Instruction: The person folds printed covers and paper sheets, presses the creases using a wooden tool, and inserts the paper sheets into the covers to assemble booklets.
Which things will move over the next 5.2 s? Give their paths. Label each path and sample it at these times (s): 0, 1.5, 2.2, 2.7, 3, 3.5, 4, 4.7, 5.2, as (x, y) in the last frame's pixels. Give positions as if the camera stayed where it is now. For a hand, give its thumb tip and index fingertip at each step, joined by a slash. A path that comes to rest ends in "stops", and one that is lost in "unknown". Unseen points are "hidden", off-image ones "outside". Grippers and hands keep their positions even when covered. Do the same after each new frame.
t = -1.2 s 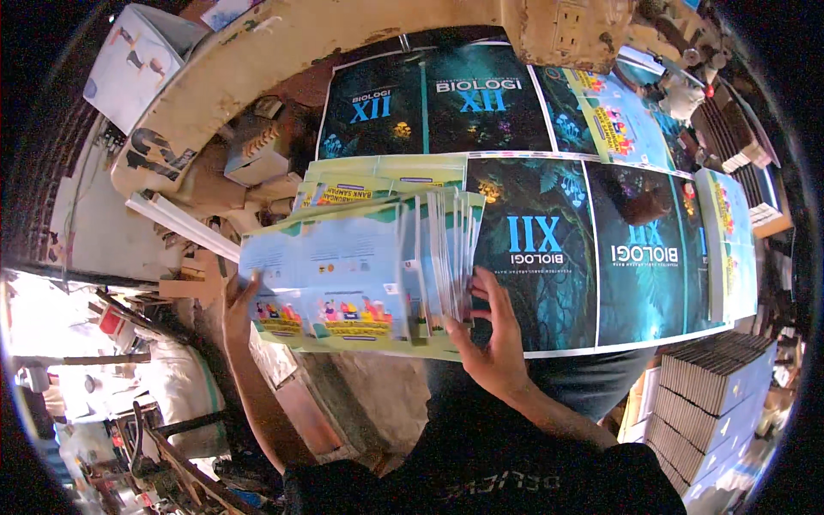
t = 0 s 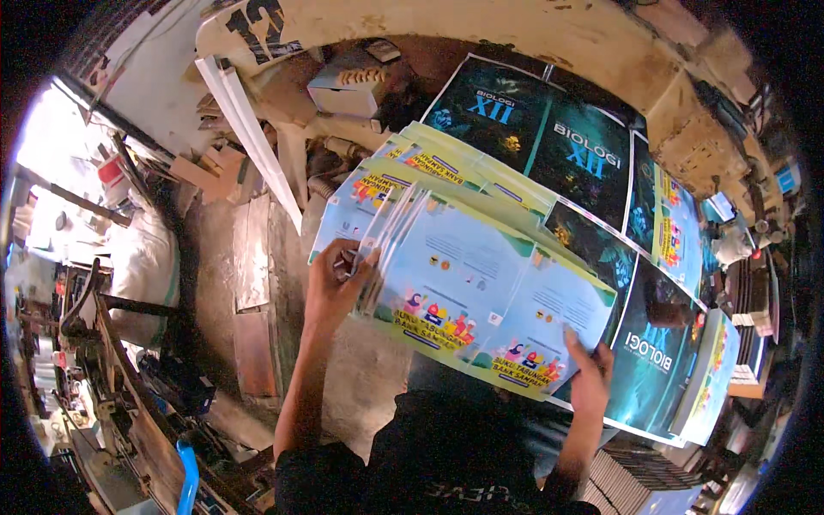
stack of blue and yellow printed covers: (479, 291) (538, 326) (551, 327) (553, 326) (550, 323) (539, 335) (556, 352) (550, 353) (553, 359)
left hand: (376, 257)/(366, 258) (426, 308)/(399, 266) (451, 342)/(441, 309) (457, 340)/(440, 303) (458, 330)/(446, 310) (457, 320)/(433, 309) (465, 329)/(437, 306) (448, 330)/(434, 337) (451, 345)/(432, 340)
right hand: (573, 343)/(586, 331) (617, 357)/(623, 344) (653, 377)/(651, 372) (629, 378)/(644, 359) (615, 366)/(628, 350) (600, 386)/(608, 373) (627, 414)/(634, 402) (625, 403)/(628, 394) (637, 411)/(642, 401)

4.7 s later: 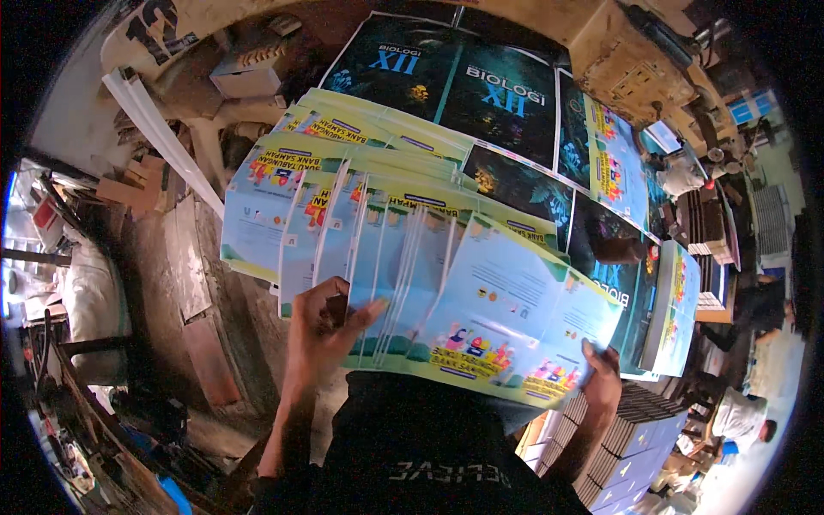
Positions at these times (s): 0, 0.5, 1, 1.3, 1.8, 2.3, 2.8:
stack of blue and yellow printed covers: (492, 306) (496, 311) (497, 309) (482, 303) (497, 323) (498, 321) (491, 313)
left hand: (371, 301)/(358, 311) (378, 316)/(357, 315) (362, 318)/(354, 320) (367, 308)/(358, 317) (386, 323)/(371, 336) (370, 309)/(363, 307) (414, 321)/(396, 282)
right hand: (586, 346)/(588, 335) (601, 352)/(605, 341) (592, 342)/(597, 331) (569, 328)/(571, 309) (584, 357)/(589, 336) (601, 362)/(608, 341) (567, 345)/(578, 317)

